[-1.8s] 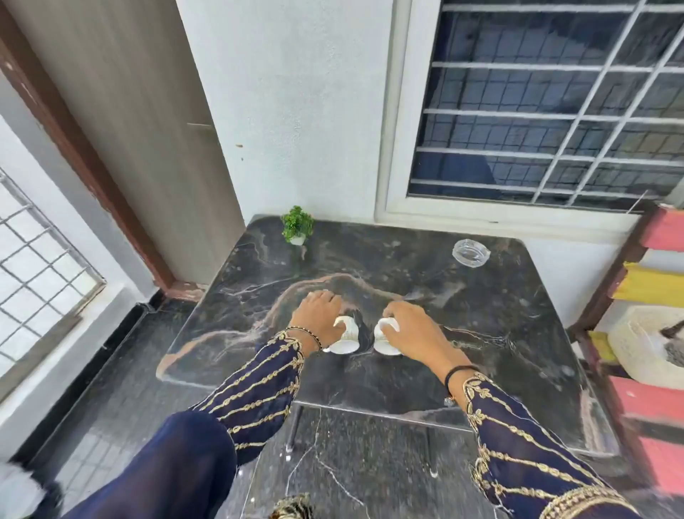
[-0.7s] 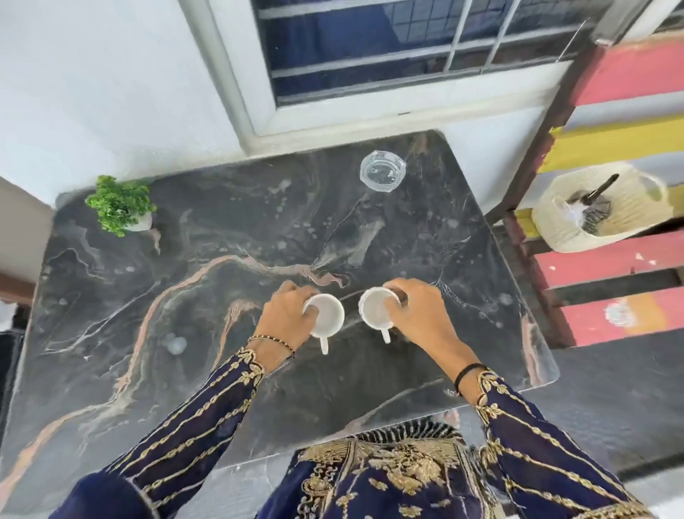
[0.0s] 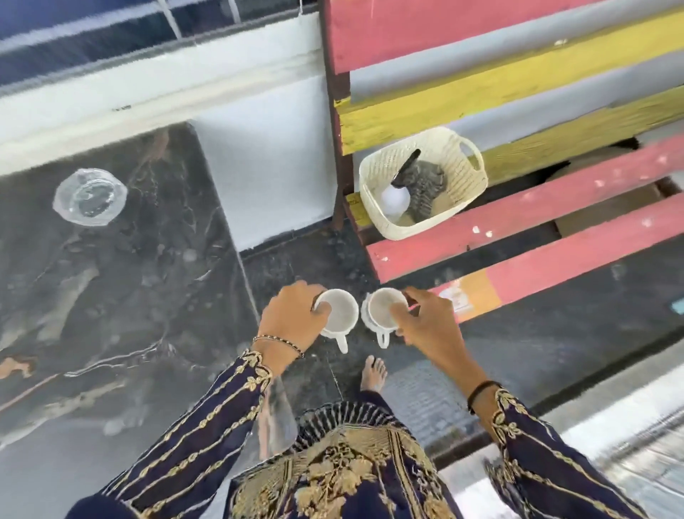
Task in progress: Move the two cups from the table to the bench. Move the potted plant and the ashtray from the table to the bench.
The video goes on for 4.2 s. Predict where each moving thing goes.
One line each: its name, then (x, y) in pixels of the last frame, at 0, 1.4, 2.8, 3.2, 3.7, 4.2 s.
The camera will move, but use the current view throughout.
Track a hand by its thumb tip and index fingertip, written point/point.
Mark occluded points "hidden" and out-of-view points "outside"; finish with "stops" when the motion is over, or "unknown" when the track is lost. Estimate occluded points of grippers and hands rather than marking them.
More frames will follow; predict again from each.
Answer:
white cup: (336, 314) (419, 314) hidden hidden hidden hidden
white cup: (384, 310) (449, 306) hidden hidden hidden hidden
clear glass ashtray: (90, 197) (90, 197) (90, 197) (90, 197) (90, 197) (110, 202)
left hand: (323, 303)/(328, 296) (410, 294)/(396, 277) outside outside outside outside
right hand: (395, 305)/(397, 305) (454, 287)/(455, 282) outside outside outside (113, 206)/(125, 226)

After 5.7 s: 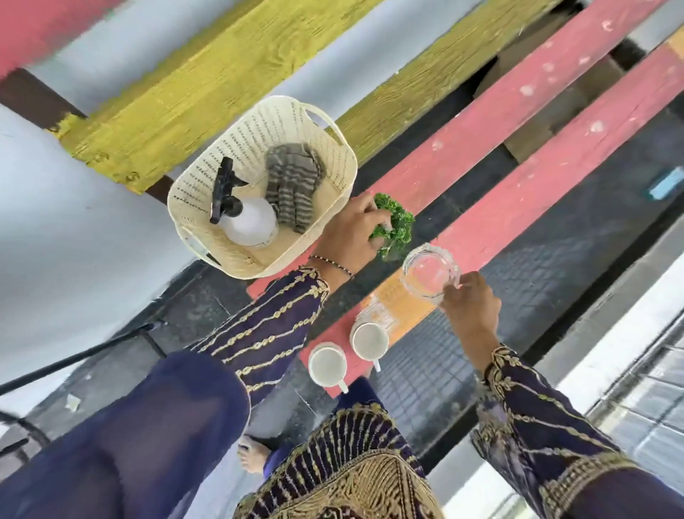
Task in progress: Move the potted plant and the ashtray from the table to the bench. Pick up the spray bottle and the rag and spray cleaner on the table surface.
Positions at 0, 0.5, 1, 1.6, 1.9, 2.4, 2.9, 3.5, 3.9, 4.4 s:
small potted plant: (392, 225) (404, 188) stops
clear glass ashtray: (430, 273) (451, 261) (451, 259) (418, 264) (418, 264) (418, 264) (418, 264) (418, 264) hidden hidden
white spray bottle with black trigger: (245, 216) (245, 216) (245, 216) (245, 216) (245, 216) (238, 210) (311, 174) (277, 177) outside hidden
striped grey rag: (294, 184) (294, 184) (294, 184) (294, 184) (294, 184) (294, 184) (284, 182) (220, 197) outside hidden
left hand: (375, 242)/(381, 233) (388, 202)/(397, 194) (401, 211)/(407, 193) (299, 205)/(304, 188) (198, 239)/(206, 230) (192, 244)/(204, 238) (286, 215)/(261, 205) (192, 171)/(189, 161) outside unknown
right hand: (452, 286)/(456, 285) (467, 278)/(472, 273) (464, 270)/(481, 269) (351, 228)/(357, 216) (239, 224)/(255, 191) (225, 202)/(239, 177) (299, 161)/(316, 132) (256, 163)/(265, 119) outside unknown

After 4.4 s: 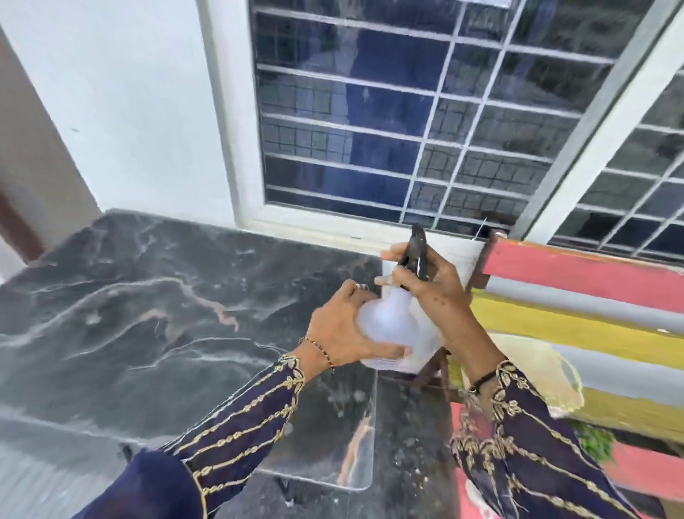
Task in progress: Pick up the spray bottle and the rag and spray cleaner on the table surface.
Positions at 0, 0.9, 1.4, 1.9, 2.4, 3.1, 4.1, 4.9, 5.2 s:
white spray bottle with black trigger: (391, 316) (241, 301) (181, 271) (176, 275) (156, 306) (162, 356) (245, 292) (292, 283) (304, 305)
striped grey rag: (361, 291) (113, 282) outside outside outside outside (60, 255) (99, 250) (89, 262)
left hand: (409, 353)/(383, 300) (139, 271)/(126, 256) (26, 247)/(19, 230) outside outside outside (75, 248)/(79, 239) (113, 243)/(116, 233) (102, 254)/(105, 242)
right hand: (395, 274)/(392, 259) (193, 236)/(208, 262) (142, 201)/(161, 238) (134, 203)/(157, 242) (80, 245)/(113, 280) (72, 293)/(114, 332) (201, 217)/(228, 252) (262, 211)/(276, 247) (279, 222)/(294, 265)

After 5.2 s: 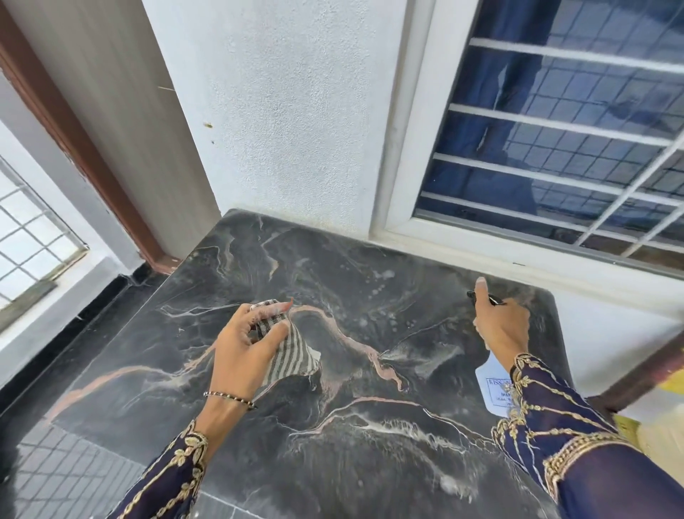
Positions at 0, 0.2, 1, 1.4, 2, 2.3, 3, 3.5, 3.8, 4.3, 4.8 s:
white spray bottle with black trigger: (496, 377) (514, 415) outside outside outside outside outside outside outside outside outside
striped grey rag: (286, 345) (273, 375) outside outside outside (507, 491) (575, 392) (586, 352) (654, 359) outside (670, 407)
left hand: (288, 322)/(291, 306) (275, 349)/(280, 329) (204, 485)/(209, 454) outside/(238, 496) (432, 509)/(441, 486) (518, 454)/(524, 435) (564, 363)/(569, 348) (580, 330)/(586, 318) (648, 339)/(660, 329) outside (667, 400)/(676, 389)
right hand: (484, 273)/(477, 318) (493, 298)/(489, 343) (464, 459)/outside outside outside outside (618, 337)/(629, 385) (626, 295)/(612, 336) outside/(675, 352) outside outside

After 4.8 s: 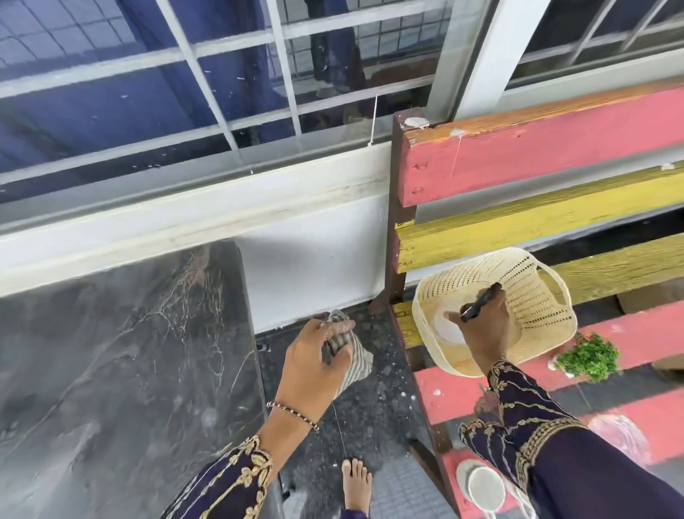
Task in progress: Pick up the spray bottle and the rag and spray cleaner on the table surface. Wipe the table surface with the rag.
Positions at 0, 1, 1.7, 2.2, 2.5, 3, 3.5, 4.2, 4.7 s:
white spray bottle with black trigger: (455, 322) outside hidden hidden hidden hidden hidden hidden hidden
striped grey rag: (351, 353) outside hidden outside outside outside outside outside outside
left hand: (347, 344)/(356, 321) outside unknown
right hand: (443, 321)/(485, 301) outside/(101, 518) unknown

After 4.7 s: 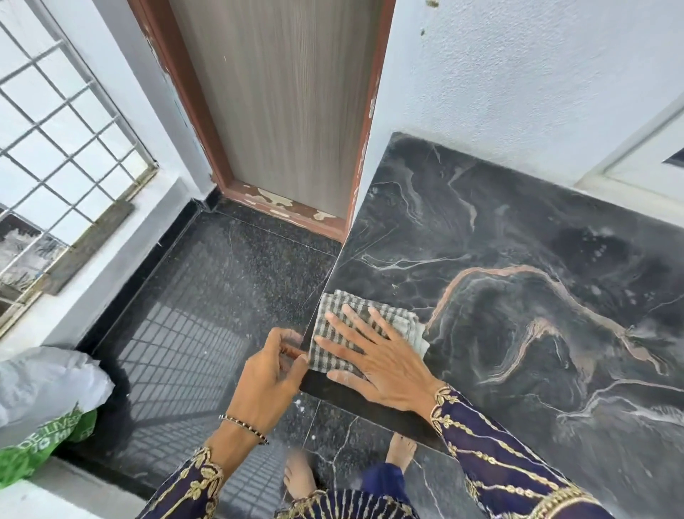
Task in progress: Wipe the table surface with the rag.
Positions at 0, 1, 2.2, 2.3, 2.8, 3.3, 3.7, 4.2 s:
striped grey rag: (366, 337) (407, 176) (466, 203) (457, 220) (431, 362) (480, 415) (499, 281) (499, 184)
left hand: (307, 355)/(305, 342) (392, 277)/(375, 212) (401, 276)/(379, 224) (401, 279)/(383, 221) (393, 357)/(379, 325) (439, 384)/(427, 351) (495, 318)/(451, 263) (479, 309)/(434, 240)
right hand: (335, 370)/(322, 330) (382, 185)/(372, 162) (437, 211)/(432, 187) (428, 231)/(419, 207) (394, 410)/(376, 383) (458, 451)/(429, 420) (474, 297)/(455, 273) (476, 190)/(466, 170)

